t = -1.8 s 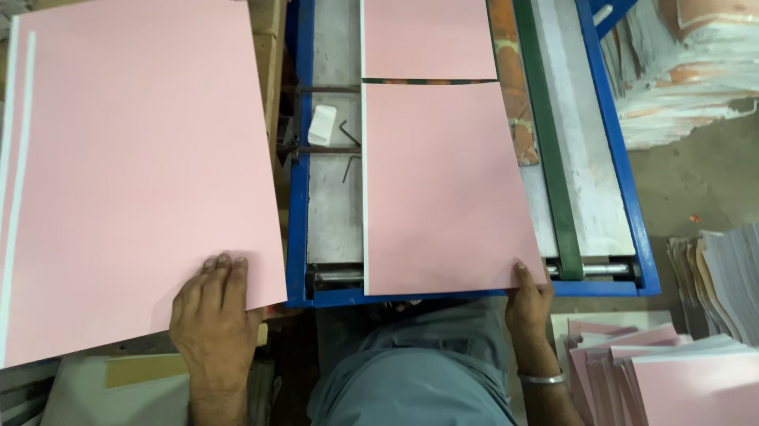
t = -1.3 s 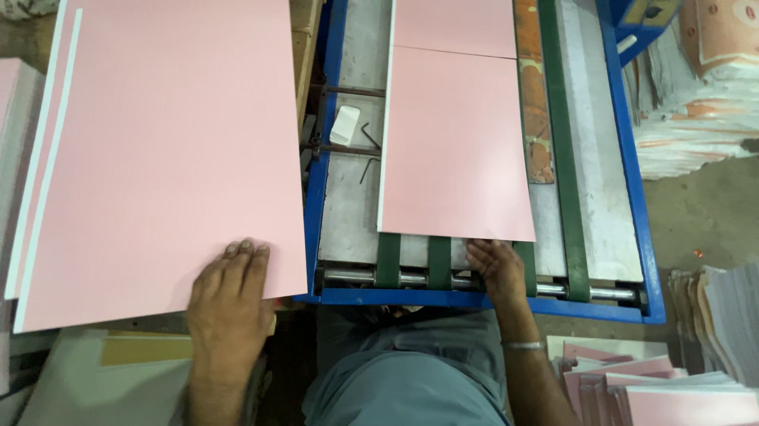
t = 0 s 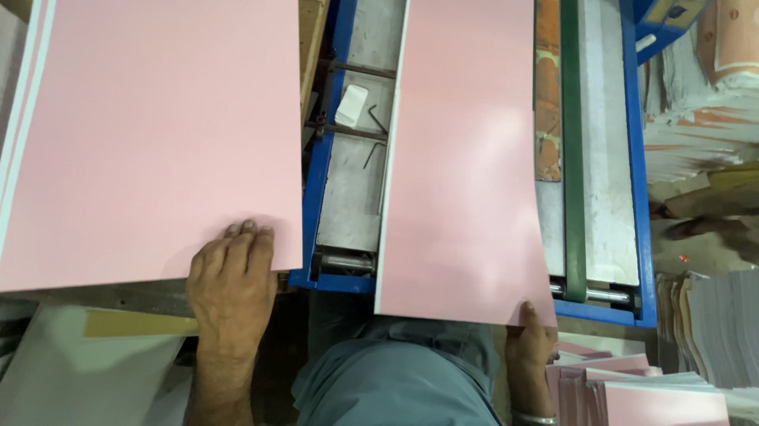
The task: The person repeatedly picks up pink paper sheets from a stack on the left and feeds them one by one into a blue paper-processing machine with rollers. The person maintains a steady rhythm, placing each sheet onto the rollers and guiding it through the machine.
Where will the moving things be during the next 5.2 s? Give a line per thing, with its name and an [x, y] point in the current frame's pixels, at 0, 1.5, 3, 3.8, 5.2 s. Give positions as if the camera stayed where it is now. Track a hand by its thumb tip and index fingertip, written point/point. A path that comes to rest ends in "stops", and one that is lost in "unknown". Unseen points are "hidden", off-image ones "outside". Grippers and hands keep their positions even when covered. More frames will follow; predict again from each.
pink paper sheet: [463, 195] [476, 84] [476, 84] hidden hidden
pink paper sheet: [160, 130] [338, 155] [472, 124] [472, 124] hidden
pink paper sheet: hidden [110, 130] [186, 116] [491, 157] [552, 36]
pink paper sheet: hidden hidden hidden [181, 101] [196, 109]
left hand: [266, 240]/[266, 229] [391, 296]/[379, 253] [251, 268]/[253, 223] [287, 234]/[261, 193] [263, 249]/[265, 212]
right hand: [529, 304]/[534, 294] [462, 255]/[455, 236] [496, 252]/[485, 244] [536, 252]/[539, 240] [500, 266]/[486, 256]

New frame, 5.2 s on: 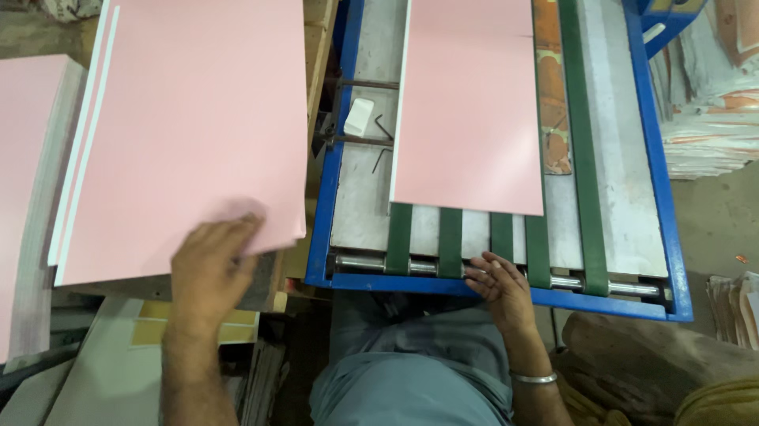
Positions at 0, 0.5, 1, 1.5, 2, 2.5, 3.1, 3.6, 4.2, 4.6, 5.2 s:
pink paper sheet: [193, 130] [331, 155] [453, 176] [451, 144] [446, 91] [446, 91] [446, 91] [446, 91] [446, 91] hidden hidden
pink paper sheet: hidden [144, 138] [177, 139] [179, 137] [179, 140] [298, 151] [455, 176] [439, 153] [385, 23] stops
pink paper sheet: hidden hidden hidden hidden hidden [131, 135] [168, 131] [158, 141] [137, 143] [198, 162] [421, 178]
pink paper sheet: hidden hidden hidden hidden hidden hidden hidden hidden hidden [93, 161] [151, 151]
left hand: [260, 252]/[259, 217] [401, 295]/[386, 255] [257, 237]/[254, 213] [250, 249]/[255, 225] [255, 273]/[252, 234] [406, 310]/[397, 263] [264, 251]/[255, 220] [251, 258]/[246, 227] [236, 267]/[231, 225] [387, 310]/[379, 262] [246, 249]/[246, 226]
right hand: [497, 262]/[484, 253] [454, 250]/[447, 234] [547, 283]/[549, 275] [538, 246]/[544, 238] [508, 245]/[496, 238] [419, 273]/[404, 254] [542, 279]/[545, 269] [530, 245]/[535, 243] [477, 251]/[466, 243] [408, 269]/[390, 257] [541, 279]/[544, 270]

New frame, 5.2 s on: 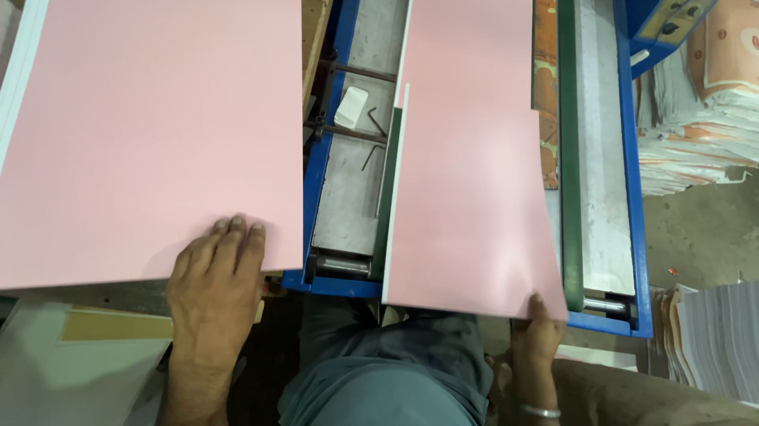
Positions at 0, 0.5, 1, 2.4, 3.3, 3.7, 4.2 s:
pink paper sheet: [471, 201] [472, 182] [490, 36] [490, 36] [490, 36] hidden hidden
pink paper sheet: [160, 136] [171, 139] [173, 138] [465, 201] [488, 107] stops
pink paper sheet: hidden hidden hidden [176, 135] [196, 152] [368, 167] [469, 200]
pink paper sheet: hidden hidden hidden hidden hidden [134, 130] [165, 133]
left hand: [253, 252]/[256, 226] [260, 269]/[251, 234] [247, 283]/[256, 241] [270, 258]/[271, 232] [276, 288]/[284, 245] [373, 312]/[360, 266] [272, 261]/[277, 238]
right hand: [536, 296]/[538, 287] [523, 270]/[526, 266] [497, 258]/[484, 251] [525, 303]/[527, 296] [449, 281]/[433, 266] [467, 269]/[459, 250] [533, 300]/[536, 289]

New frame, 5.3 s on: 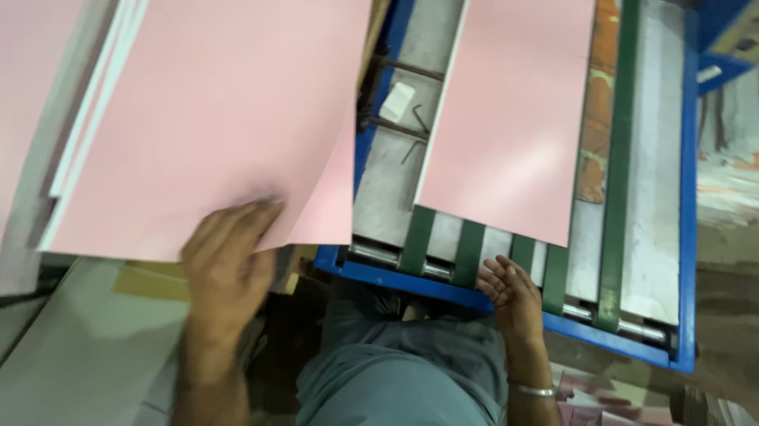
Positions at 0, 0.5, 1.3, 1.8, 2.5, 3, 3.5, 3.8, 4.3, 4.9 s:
pink paper sheet: [208, 124] [390, 152] [494, 199] [509, 150] [546, 47] [546, 47] [546, 47] [546, 47] hidden hidden
pink paper sheet: hidden [185, 131] [218, 122] [233, 119] [396, 149] [514, 191] [515, 194] [518, 158] [573, 58] [573, 58]
pink paper sheet: hidden hidden hidden hidden [177, 107] [215, 109] [220, 121] [213, 121] [195, 116] [440, 158]
left hand: [276, 234]/[277, 202] [394, 287]/[391, 245] [296, 238]/[307, 216] [296, 276]/[309, 228] [420, 309]/[413, 261] [298, 243]/[307, 216] [314, 257]/[313, 231] [304, 271]/[293, 224] [229, 227]/[235, 198] [336, 271]/[316, 226]
right hand: [511, 267]/[498, 256] [498, 259]/[492, 246] [549, 309]/[555, 300] [543, 254]/[531, 248] [473, 269]/[465, 251] [564, 298]/[568, 288] [553, 304]/[552, 297] [556, 255]/[555, 250] [502, 264]/[489, 249] [543, 261]/[540, 251]

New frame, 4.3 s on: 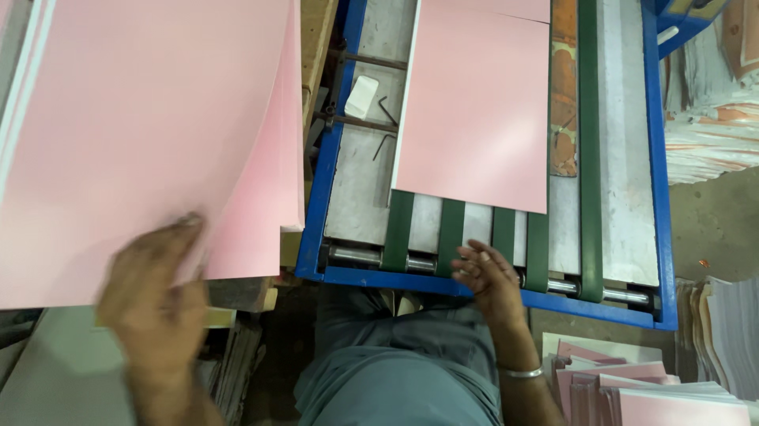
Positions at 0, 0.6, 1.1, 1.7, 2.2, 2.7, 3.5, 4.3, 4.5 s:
pink paper sheet: [142, 142] [410, 155] [468, 202] [477, 137] [487, 27] [487, 27] [487, 27] hidden hidden
pink paper sheet: [251, 219] [251, 219] [156, 139] [154, 143] [276, 172] [473, 158] [480, 170] [481, 89] [481, 89]
pink paper sheet: hidden hidden hidden hidden [63, 167] [171, 128] [194, 121] [170, 130] [254, 148]
left hand: [193, 250]/[195, 220] [312, 281]/[286, 238] [258, 262]/[253, 225] [263, 275]/[264, 232] [400, 283]/[398, 241] [286, 228]/[268, 190] [299, 261]/[287, 225] [222, 262]/[223, 234] [347, 290]/[347, 255]
right hand: [484, 254]/[470, 240] [522, 247]/[520, 236] [541, 304]/[542, 294] [515, 244]/[508, 237] [429, 275]/[408, 249] [556, 260]/[560, 244] [554, 262]/[561, 246] [523, 268]/[522, 253] [432, 312]/[412, 274]

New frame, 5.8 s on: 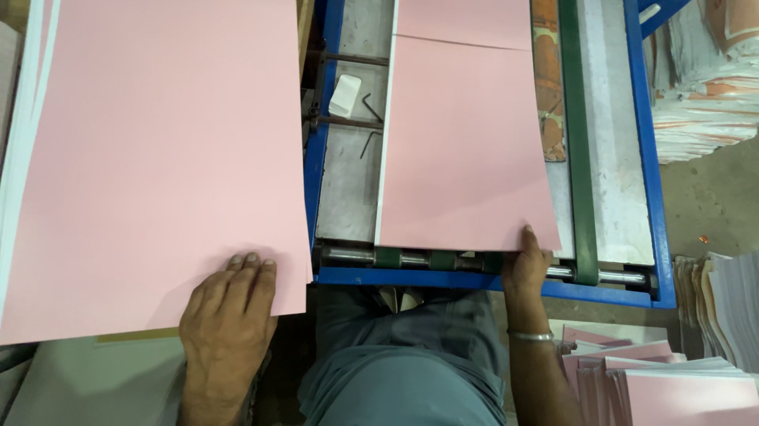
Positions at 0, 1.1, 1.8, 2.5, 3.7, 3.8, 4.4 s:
pink paper sheet: [463, 142] [467, 18] [467, 18] [467, 18] hidden hidden hidden
pink paper sheet: [164, 166] [381, 154] [457, 179] [445, 31] stops
pink paper sheet: hidden [145, 161] [160, 164] [154, 159] [464, 191] [461, 186] [458, 124]
left hand: [263, 289]/[269, 263] [318, 301]/[297, 264] [257, 275]/[260, 252] [235, 305]/[237, 257] [278, 275]/[282, 255] [270, 279]/[274, 253] [264, 309]/[268, 262]
right hand: [530, 226]/[530, 222] [500, 236]/[497, 221] [537, 288]/[541, 278] [494, 241]/[481, 232] [539, 286]/[543, 274] [535, 286]/[539, 274] [505, 230]/[492, 225]

